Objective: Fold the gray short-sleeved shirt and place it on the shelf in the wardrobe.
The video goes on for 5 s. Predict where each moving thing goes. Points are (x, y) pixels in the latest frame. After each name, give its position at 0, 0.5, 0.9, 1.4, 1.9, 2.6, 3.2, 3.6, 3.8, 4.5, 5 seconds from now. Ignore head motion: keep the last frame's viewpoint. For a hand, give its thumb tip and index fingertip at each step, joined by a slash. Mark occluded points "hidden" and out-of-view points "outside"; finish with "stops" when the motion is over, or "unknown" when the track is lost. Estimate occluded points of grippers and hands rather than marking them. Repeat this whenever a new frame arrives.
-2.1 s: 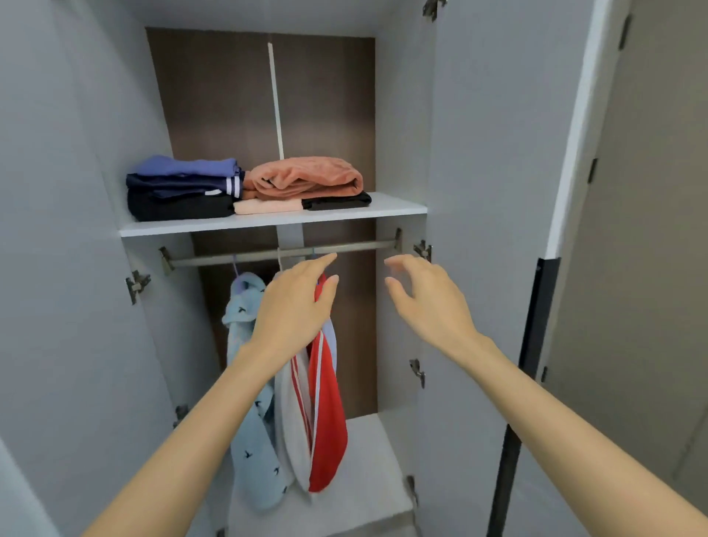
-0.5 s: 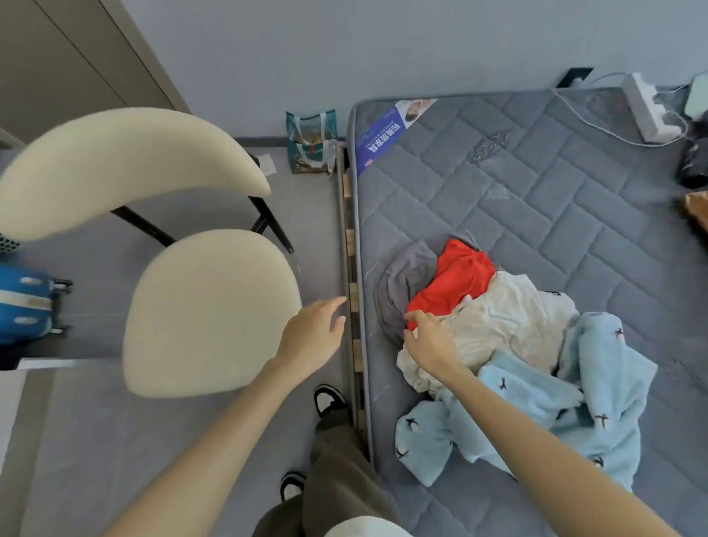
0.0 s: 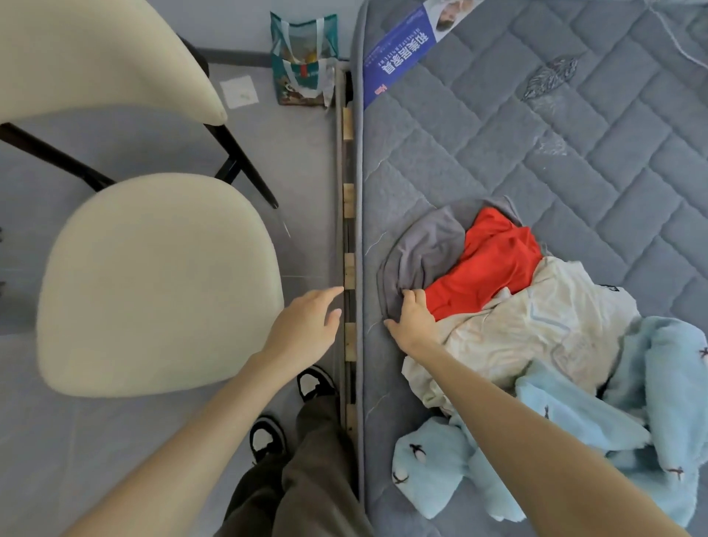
gray short-sleeved printed shirt: (423, 250) (424, 256) (521, 309) (196, 415) hidden hidden hidden hidden hidden hidden hidden
red garment: (487, 264) (487, 264) (491, 426) hidden hidden hidden hidden hidden hidden hidden hidden
left hand: (336, 304)/(341, 278) (319, 313)/(327, 284) (361, 301)/(378, 250) (100, 223)/(146, 220) unknown
right hand: (388, 318)/(403, 294) (424, 310)/(419, 312) (610, 272)/(604, 287) unknown

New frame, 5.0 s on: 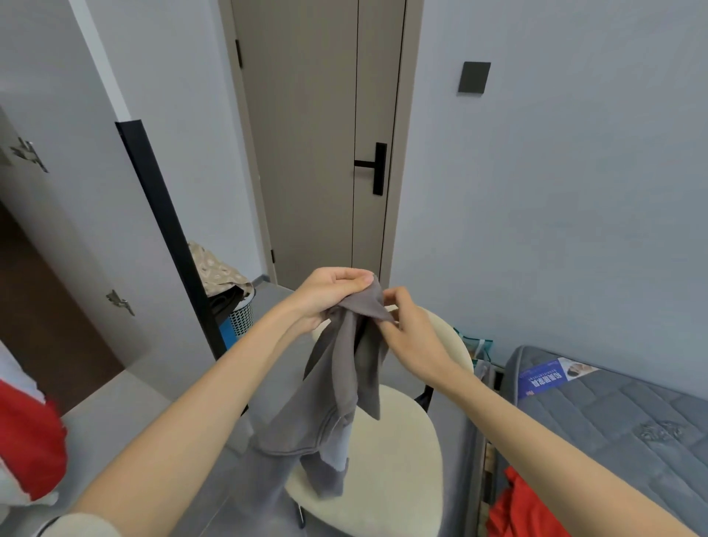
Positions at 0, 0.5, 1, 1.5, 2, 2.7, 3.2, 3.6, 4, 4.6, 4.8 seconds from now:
gray short-sleeved printed shirt: (332, 387) (377, 367) (411, 383) (422, 392) (399, 392) (442, 383) (473, 391) (453, 387) (416, 403) (370, 415) (363, 413)
left hand: (371, 278)/(375, 278) (367, 332)/(358, 307) (387, 363)/(384, 356) (426, 354)/(420, 344) (390, 293)/(391, 298) (402, 404)/(403, 358) (429, 438)/(417, 394) (421, 428)/(416, 402) (342, 357)/(341, 349) (317, 327)/(316, 313) (303, 321)/(290, 342)
right hand: (371, 314)/(375, 308) (397, 252)/(393, 270) (440, 260)/(434, 277) (428, 273)/(447, 296) (473, 307)/(482, 310) (452, 270)/(447, 278) (504, 272)/(501, 275) (501, 276)/(499, 281) (515, 305)/(512, 313) (477, 350)/(474, 351) (470, 324)/(470, 334)

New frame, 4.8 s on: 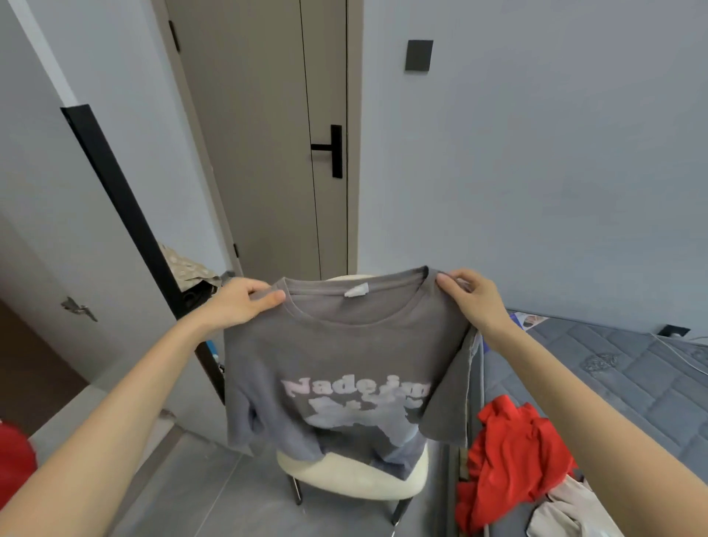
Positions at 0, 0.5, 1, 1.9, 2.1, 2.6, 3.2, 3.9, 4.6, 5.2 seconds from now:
gray short-sleeved printed shirt: (352, 368) (335, 376) (333, 416) (356, 381) (356, 374) (353, 390) (350, 413) (349, 415) (347, 416) (349, 410)
left hand: (286, 292)/(276, 313) (264, 275)/(265, 266) (237, 287)/(235, 280) (315, 329)/(317, 335) (318, 324)/(320, 328) (327, 341)/(326, 334) (390, 426)/(386, 406) (374, 428)/(376, 421) (363, 406)/(358, 411) (369, 409)/(363, 407)
right hand: (438, 277)/(438, 287) (446, 284)/(439, 290) (464, 299)/(452, 310) (415, 337)/(417, 345) (408, 331)/(407, 335) (390, 351)/(387, 347) (394, 391)/(393, 391) (384, 388)/(392, 392) (395, 393)/(400, 391) (416, 424)/(415, 415)

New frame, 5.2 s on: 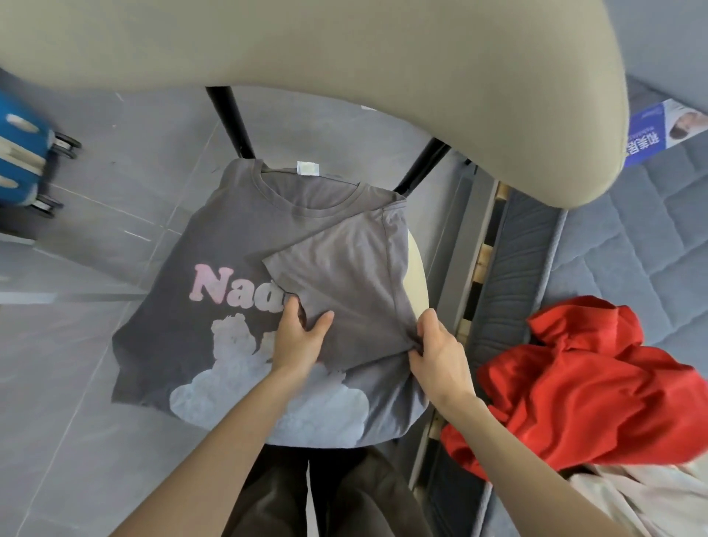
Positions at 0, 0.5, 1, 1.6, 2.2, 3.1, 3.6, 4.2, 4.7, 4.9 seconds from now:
gray short-sleeved printed shirt: (285, 310) (297, 309) (297, 308) (284, 321) (258, 323) (269, 328) (177, 305) (262, 328) (276, 326) (275, 322)
left hand: (330, 310)/(316, 300) (330, 311)/(323, 311) (300, 286)/(294, 277) (171, 302)/(147, 282) (154, 291)/(159, 292) (151, 300)/(147, 306) outside (194, 346)/(174, 358) (133, 308)/(145, 321) (136, 300)/(143, 309)
right hand: (421, 348)/(424, 337) (441, 349)/(438, 338) (416, 264)/(420, 268) (249, 264)/(239, 241) (210, 228)/(199, 223) (179, 237)/(199, 214) (58, 150)/(43, 146) (281, 236)/(257, 245) (278, 243)/(282, 245) (261, 228)/(263, 221)

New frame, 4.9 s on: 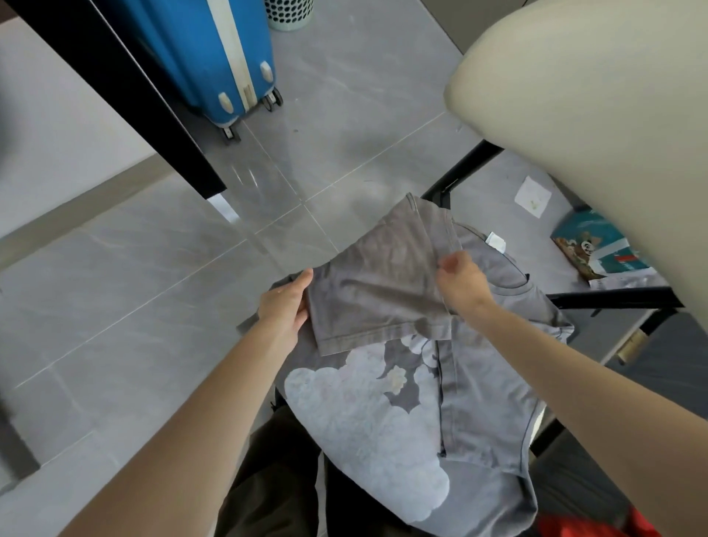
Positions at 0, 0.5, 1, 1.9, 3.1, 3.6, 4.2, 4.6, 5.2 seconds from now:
gray short-sleeved printed shirt: (412, 360) (403, 350) (412, 356) (424, 347) (418, 371) (441, 353) (421, 386) (408, 398) (407, 405)
left hand: (315, 271)/(310, 279) (297, 281)/(301, 287) (355, 295)/(350, 277) (417, 268)/(460, 208) (396, 238)/(404, 222) (424, 181)/(440, 169) (327, 320)/(359, 309) (231, 376)/(307, 385) (360, 333)/(375, 315)
right hand: (443, 271)/(441, 265) (414, 191)/(410, 192) (415, 275)/(399, 263) (521, 332)/(537, 263) (544, 342)/(545, 329) (610, 317)/(600, 300) (531, 446)/(517, 434) (470, 526)/(440, 471) (506, 433)/(513, 391)

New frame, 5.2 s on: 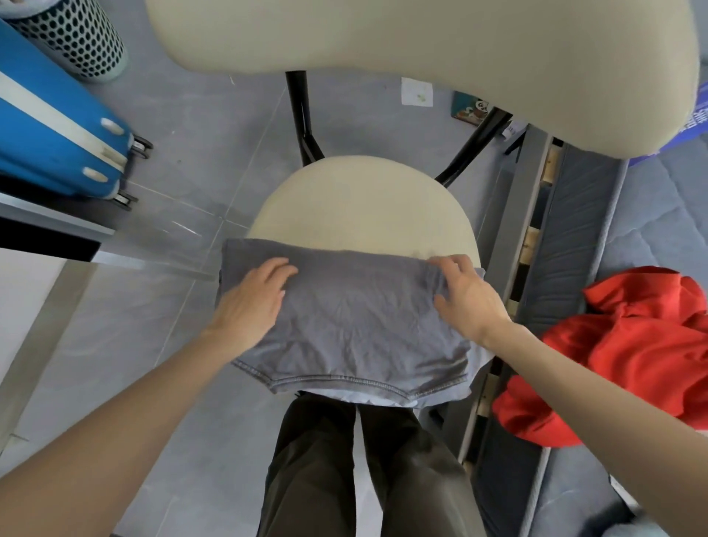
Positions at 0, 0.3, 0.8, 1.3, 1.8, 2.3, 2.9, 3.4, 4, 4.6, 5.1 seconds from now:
gray short-sleeved printed shirt: (352, 321) (358, 320) (359, 289) (354, 270) (360, 286) (352, 301) (347, 301) (340, 296) (339, 299) (346, 300) (349, 298)
left hand: (282, 290)/(290, 269) (280, 270)/(288, 242) (253, 193)/(263, 185) (253, 194)/(267, 168) (238, 331)/(259, 295) (249, 373)/(252, 332) (309, 299)/(309, 265) (306, 265)/(287, 229) (413, 271)/(406, 229) (420, 280)/(403, 235) (405, 284)/(402, 248)
right hand: (439, 295)/(430, 260) (446, 287)/(447, 264) (466, 217)/(477, 209) (481, 209)/(482, 193) (477, 324)/(484, 315) (471, 381)/(457, 363) (387, 320)/(376, 283) (372, 294)/(356, 247) (488, 250)/(484, 259) (512, 251)/(510, 259) (454, 273)/(454, 243)

